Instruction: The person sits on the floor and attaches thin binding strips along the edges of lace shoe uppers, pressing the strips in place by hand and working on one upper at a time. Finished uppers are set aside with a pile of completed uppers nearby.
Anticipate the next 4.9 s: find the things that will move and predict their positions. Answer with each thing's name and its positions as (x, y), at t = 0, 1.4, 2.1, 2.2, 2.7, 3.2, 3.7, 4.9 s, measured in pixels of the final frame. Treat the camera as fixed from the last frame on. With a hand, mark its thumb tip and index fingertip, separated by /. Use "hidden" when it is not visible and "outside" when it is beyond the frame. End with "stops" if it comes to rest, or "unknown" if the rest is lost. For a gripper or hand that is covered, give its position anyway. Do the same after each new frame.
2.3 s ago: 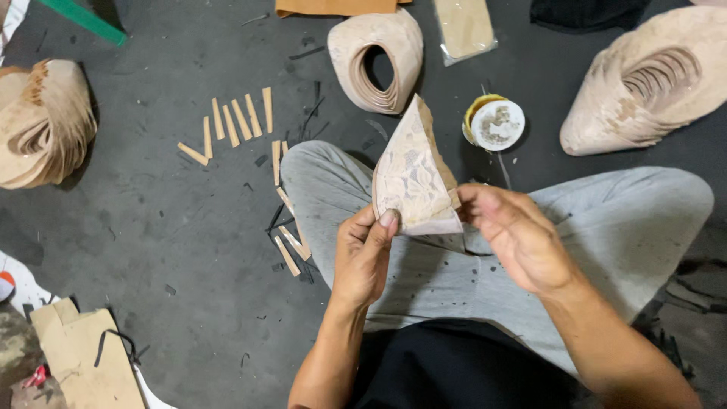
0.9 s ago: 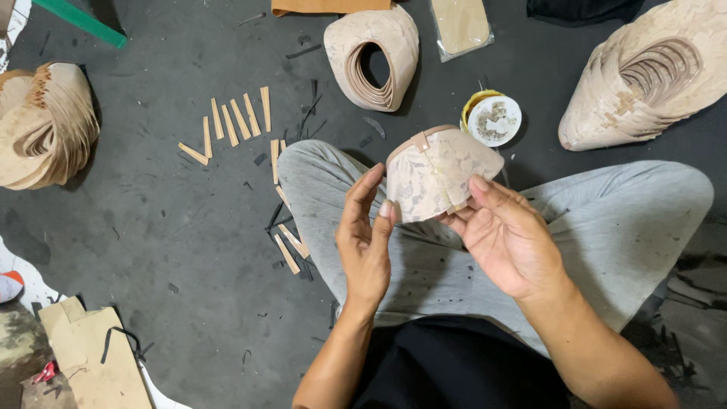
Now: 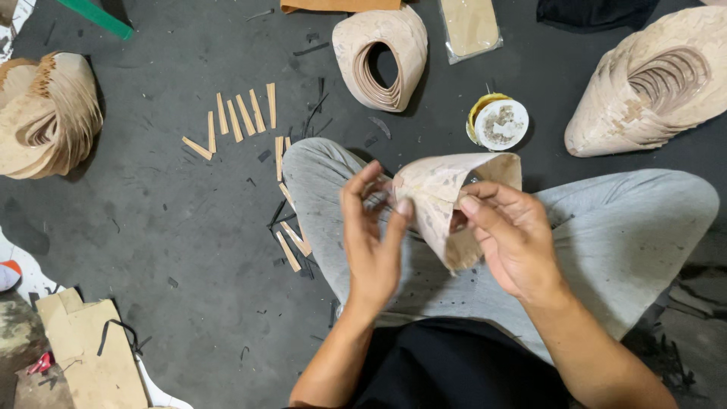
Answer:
beige lace shoe upper: (452, 202) (449, 251) (443, 247) (442, 249) (449, 241) (452, 237) (433, 284) (422, 166)
left hand: (409, 207)/(387, 171) (352, 239)/(334, 240) (363, 259)/(355, 249) (364, 259)/(356, 251) (362, 258)/(356, 248) (365, 256)/(359, 253) (367, 256)/(361, 234) (392, 198)/(405, 185)
right hand: (474, 207)/(461, 198) (402, 271)/(379, 241) (399, 262)/(393, 251) (396, 261)/(392, 251) (398, 249)/(402, 246) (394, 241)/(398, 231) (389, 245)/(377, 222) (446, 197)/(430, 174)

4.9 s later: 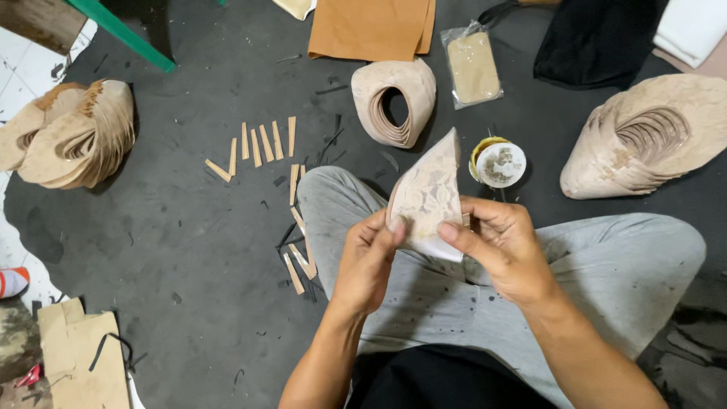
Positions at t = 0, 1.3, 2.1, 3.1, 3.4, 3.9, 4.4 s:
beige lace shoe upper: (429, 199) (462, 200) (449, 210) (457, 205) (466, 209) (444, 220) (507, 261)
left hand: (400, 226)/(413, 215) (373, 212)/(394, 230) (427, 229)/(433, 208) (425, 233)/(445, 262) (390, 222)/(393, 208) (408, 219)/(402, 193) (402, 240)/(410, 196)
right hand: (450, 228)/(436, 206) (491, 217)/(472, 201) (494, 222)/(473, 205) (498, 209)/(474, 200) (490, 203)/(468, 200) (465, 233)/(459, 223) (439, 228)/(433, 219)

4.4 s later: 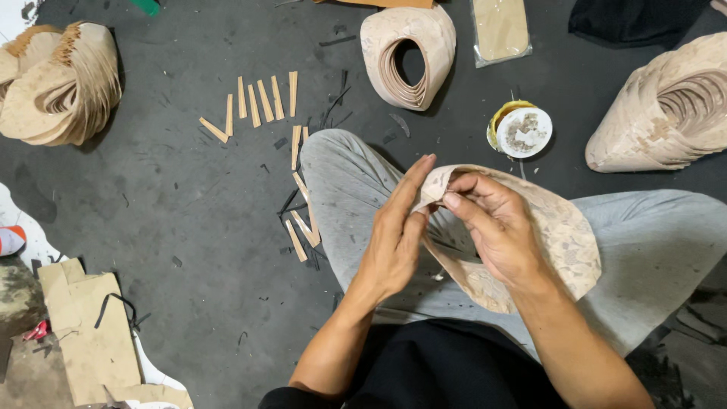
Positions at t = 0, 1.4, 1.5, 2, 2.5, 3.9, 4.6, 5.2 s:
beige lace shoe upper: (528, 236) (456, 213) (451, 216) (452, 284) (400, 223) (440, 219) (438, 218) (434, 236)
left hand: (415, 210)/(426, 161) (408, 236)/(412, 189) (397, 216)/(393, 201) (383, 220)/(372, 221) (370, 244)/(355, 219) (367, 246)/(358, 235) (368, 247)/(360, 237) (372, 246)/(353, 227)
right hand: (455, 198)/(448, 188) (466, 222)/(469, 185) (469, 221)/(465, 183) (423, 224)/(417, 209) (393, 246)/(385, 231) (408, 244)/(401, 228) (391, 236)/(382, 220) (398, 253)/(371, 228)

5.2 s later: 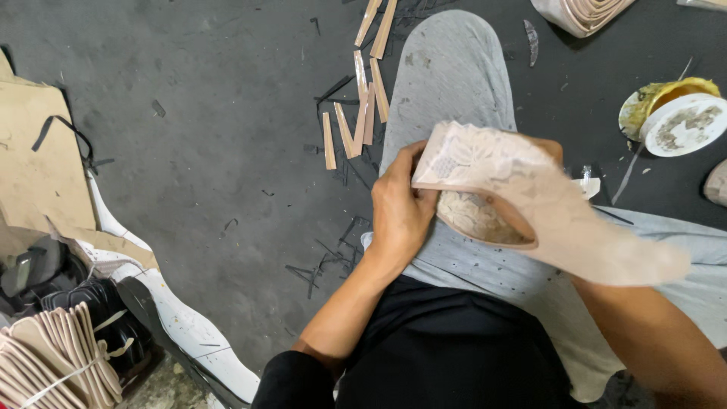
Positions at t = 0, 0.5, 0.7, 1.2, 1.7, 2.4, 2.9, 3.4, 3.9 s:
beige lace shoe upper: (534, 202) (491, 296) (499, 303) (508, 309) (587, 173) (620, 180) (620, 188) (615, 193) (687, 170)
left hand: (435, 177)/(421, 146) (435, 190)/(429, 182) (447, 189)/(438, 193) (469, 201)/(470, 189) (492, 166)/(521, 161) (571, 183)/(561, 190) (570, 169)/(573, 180) (599, 157)/(588, 171) (596, 185)/(601, 184)
right hand: (482, 206)/(464, 164) (478, 206)/(492, 157) (483, 209)/(495, 151) (489, 198)/(487, 183) (607, 202)/(617, 183) (602, 216)/(598, 189) (605, 221)/(591, 194) (610, 219)/(595, 195) (682, 217)/(687, 192)

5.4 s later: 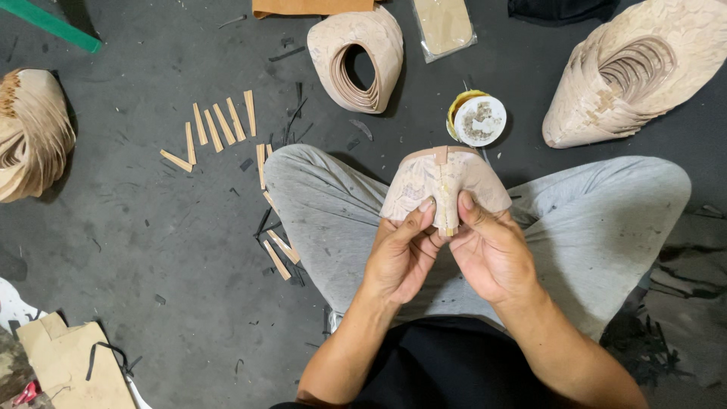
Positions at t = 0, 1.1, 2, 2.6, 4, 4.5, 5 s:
beige lace shoe upper: (444, 187) (465, 295) (489, 291) (476, 285) (635, 66) (595, 67) (595, 67)
left hand: (424, 209)/(434, 189) (424, 228)/(420, 206) (425, 226)/(431, 211) (425, 229)/(434, 205) (324, 202)/(321, 182) (279, 208)/(266, 194) (270, 260)/(264, 260)
right hand: (469, 200)/(458, 173) (448, 214)/(446, 188) (460, 231)/(449, 207) (466, 222)/(454, 197) (539, 138)/(598, 76) (577, 135)/(606, 99) (572, 178)/(571, 164)

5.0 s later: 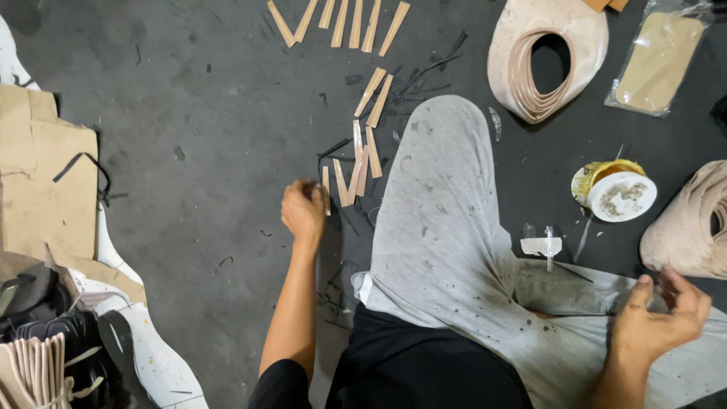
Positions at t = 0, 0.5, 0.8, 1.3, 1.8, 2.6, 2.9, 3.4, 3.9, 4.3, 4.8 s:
thin tan binding strip: (326, 190) (348, 183) (516, 237) (587, 268) (621, 266) (529, 224) (689, 249) (726, 311) (682, 290) (671, 285) (666, 273)
beige lace shoe upper: (548, 55) (548, 55) (548, 55) (548, 47) (556, 38) (490, 227) (514, 209) (542, 214) (555, 232) stops
left hand: (317, 180)/(311, 176) (348, 193)/(337, 170) (497, 227)/(499, 193) (535, 99)/(536, 95) (521, 66)/(515, 61) (477, 207)/(483, 191) (496, 196)/(511, 191) (542, 236)/(548, 222) (557, 252)/(561, 224) (558, 256)/(560, 227) (556, 253)/(555, 226)
right hand: (647, 288)/(659, 277) (541, 236)/(543, 232) (517, 221)/(520, 207) (564, 257)/(567, 248) (607, 253)/(596, 241) (511, 234)/(512, 229) (635, 261)/(625, 251) (673, 287)/(681, 277) (636, 275)/(677, 248) (591, 277)/(690, 244) (588, 276)/(699, 240)

